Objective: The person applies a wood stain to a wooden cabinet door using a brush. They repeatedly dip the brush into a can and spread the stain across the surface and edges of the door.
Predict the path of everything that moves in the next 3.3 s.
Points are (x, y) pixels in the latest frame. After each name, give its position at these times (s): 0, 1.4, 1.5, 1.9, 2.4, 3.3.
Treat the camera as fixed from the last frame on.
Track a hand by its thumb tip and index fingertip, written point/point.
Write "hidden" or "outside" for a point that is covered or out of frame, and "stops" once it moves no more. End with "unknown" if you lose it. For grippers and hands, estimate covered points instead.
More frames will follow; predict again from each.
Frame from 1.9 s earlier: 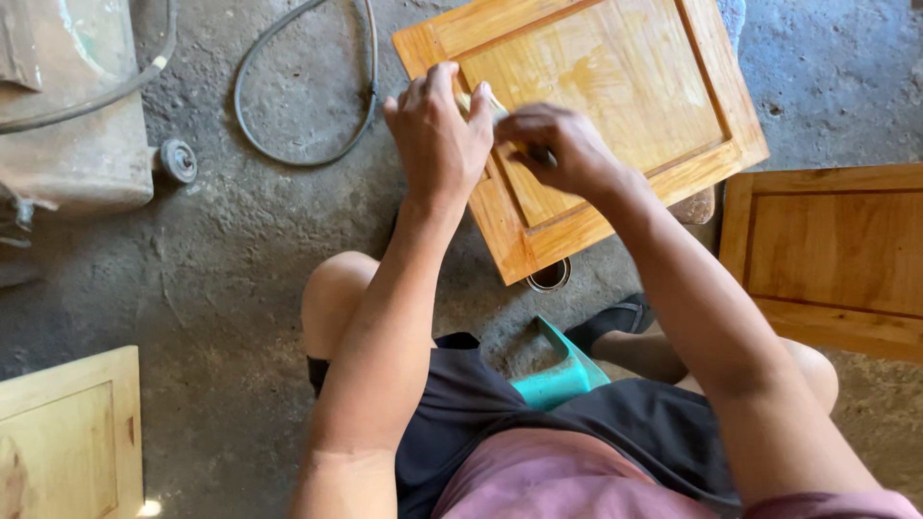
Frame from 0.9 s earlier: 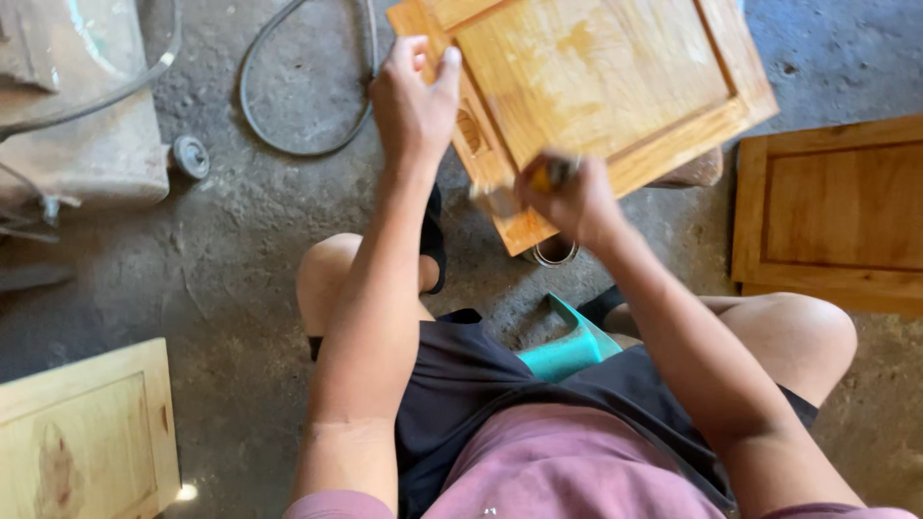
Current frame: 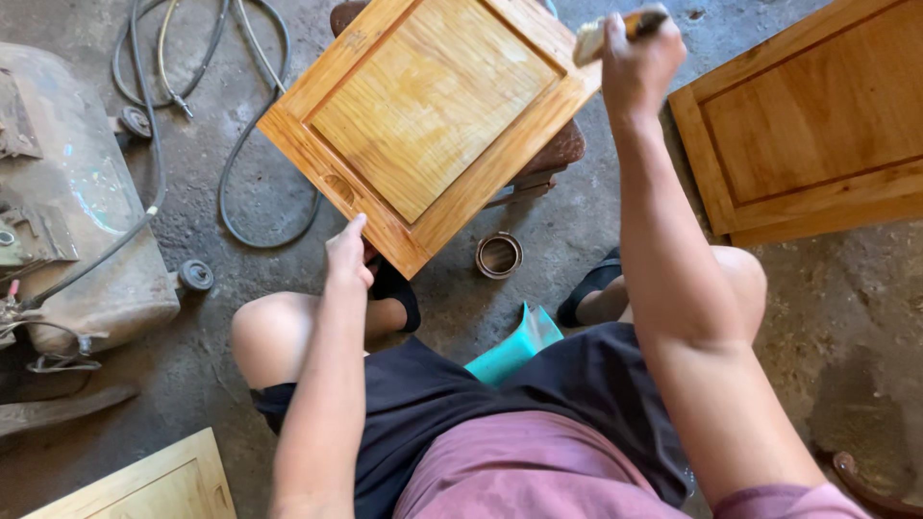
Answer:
paintbrush with yellow handle: (617, 32) (620, 110) (606, 156) (516, 178) (475, 203) (405, 210)
amber stained cabinet door: (430, 104) (444, 108) (445, 93) (420, 127) (400, 138) (394, 139)
left hand: (361, 212)/(369, 220) (378, 193)/(368, 191) (354, 166)/(331, 160) (362, 136)/(319, 110) (317, 138)/(291, 133) (355, 133)/(330, 126)
right hand: (611, 24)/(613, 35) (612, 118)/(620, 119) (599, 166)/(600, 169) (503, 199)/(508, 181) (472, 207)/(470, 200) (400, 211)/(402, 206)

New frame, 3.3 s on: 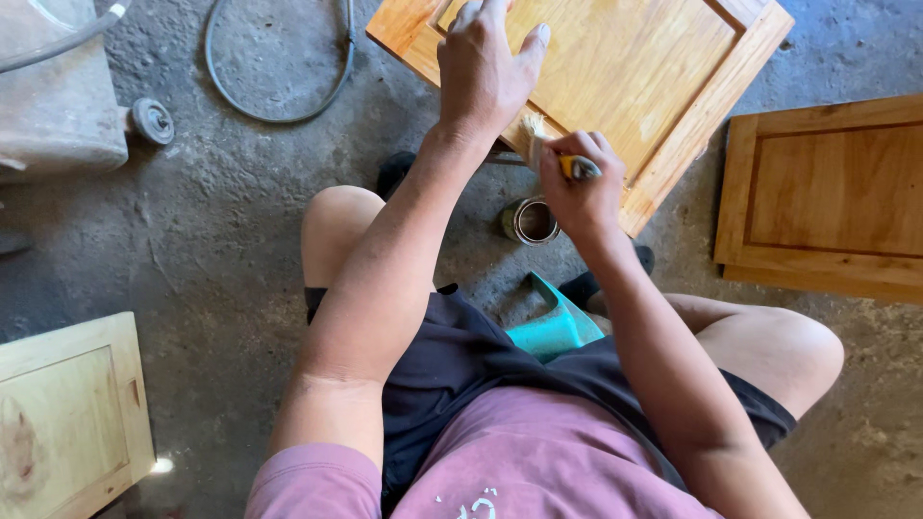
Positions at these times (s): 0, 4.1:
paintbrush with yellow handle: (558, 154) (601, 69)
amber stained cabinet door: (591, 61) outside
left hand: (544, 29)/(513, 2) outside
right hand: (551, 153)/(557, 148) (584, 65)/(590, 57)

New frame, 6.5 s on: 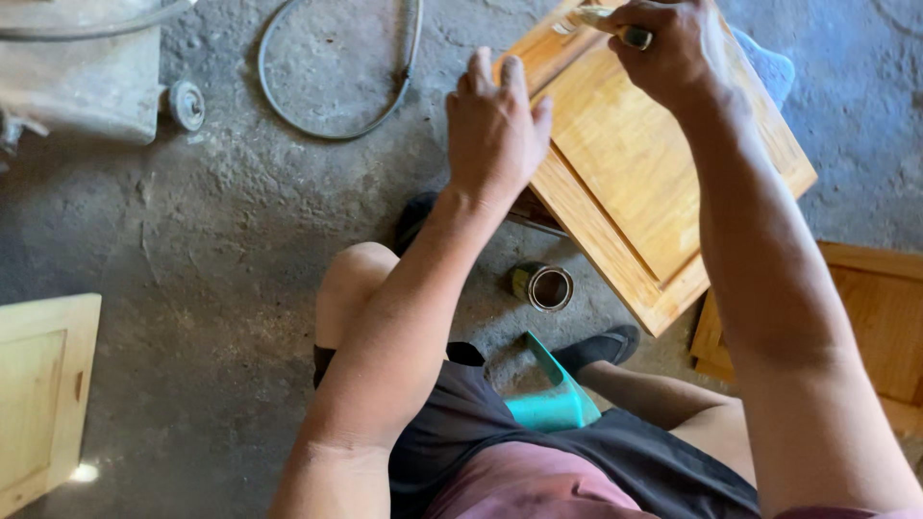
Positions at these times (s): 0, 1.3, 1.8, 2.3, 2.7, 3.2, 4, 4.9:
paintbrush with yellow handle: (609, 24) hidden (586, 38) (685, 278) (691, 292) (680, 291) (731, 216) (760, 220)
amber stained cabinet door: (642, 151) (611, 124) (619, 136) (647, 169) (655, 170) (646, 169) (669, 146) (641, 140)
left hand: (545, 97)/(509, 62) (554, 95)/(515, 62) (544, 92)/(505, 55) (548, 113)/(518, 93) (570, 142)/(546, 105) (583, 149)/(563, 106) (590, 156)/(571, 109) (585, 150)/(561, 107)

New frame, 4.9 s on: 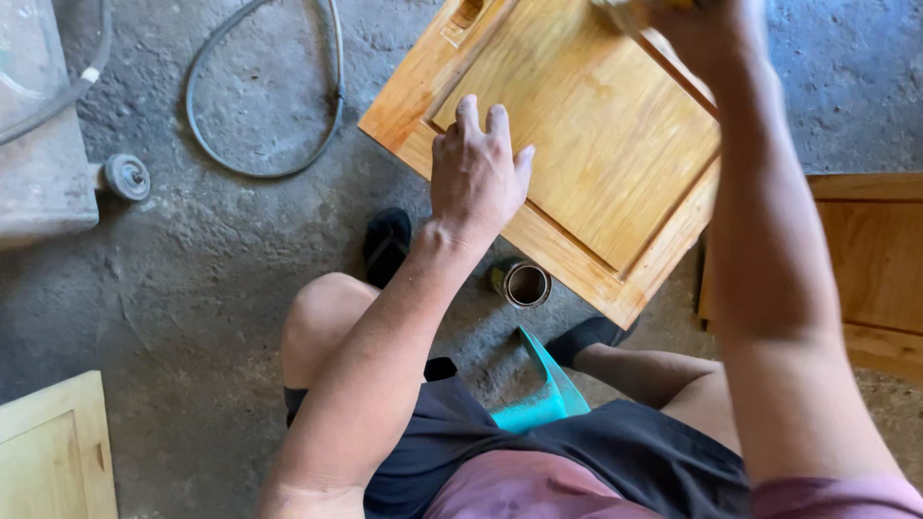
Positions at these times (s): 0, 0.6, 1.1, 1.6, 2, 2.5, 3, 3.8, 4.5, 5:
paintbrush with yellow handle: (747, 174) (770, 172) (682, 349) (742, 321) outside outside outside (916, 451) outside (900, 402)
amber stained cabinet door: (580, 133) (588, 145) (632, 180) (736, 237) (720, 207) outside outside (825, 311) (868, 343) (868, 343)
left hand: (529, 151)/(493, 113) (536, 154)/(503, 114) (520, 146)/(489, 107) (495, 190)/(478, 190) (583, 223)/(561, 220) (795, 235)/(773, 199) (835, 263)/(816, 260) (807, 312)/(769, 272) (743, 318)/(733, 308) (682, 340)/(679, 309)

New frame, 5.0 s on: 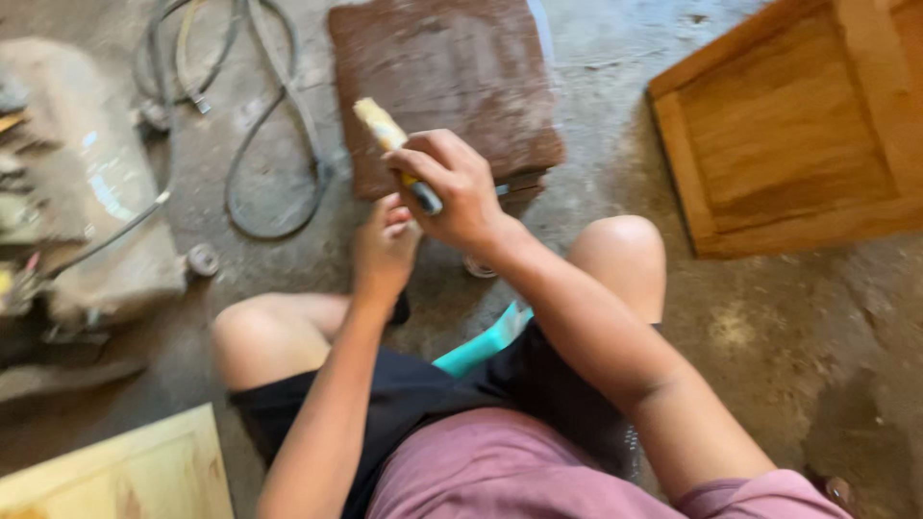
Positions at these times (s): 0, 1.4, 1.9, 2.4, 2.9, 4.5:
paintbrush with yellow handle: (399, 156) (128, 376) (293, 213) (520, 164) (837, 123) (576, 261)
pale unfinished cabinet door: (123, 479) outside (190, 481) outside (456, 82) hidden
left hand: (413, 218)/(402, 196) outside outside outside (290, 133)/(295, 161) unknown
right hand: (404, 174)/(395, 151) (148, 384)/(138, 380) (311, 248)/(301, 243) (511, 169)/(515, 164) (840, 119)/(861, 113) (578, 259)/(584, 256)

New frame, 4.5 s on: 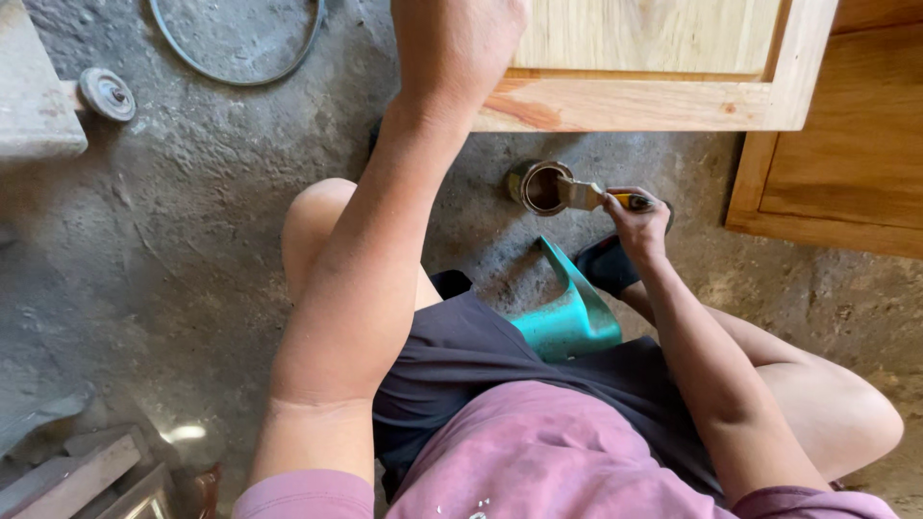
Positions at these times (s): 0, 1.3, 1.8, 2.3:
paintbrush with yellow handle: (598, 196) (702, 95) (556, 102) (552, 107)
right hand: (604, 196)/(607, 193) (697, 108)/(701, 91) (554, 113)/(562, 98) (559, 113)/(569, 100)

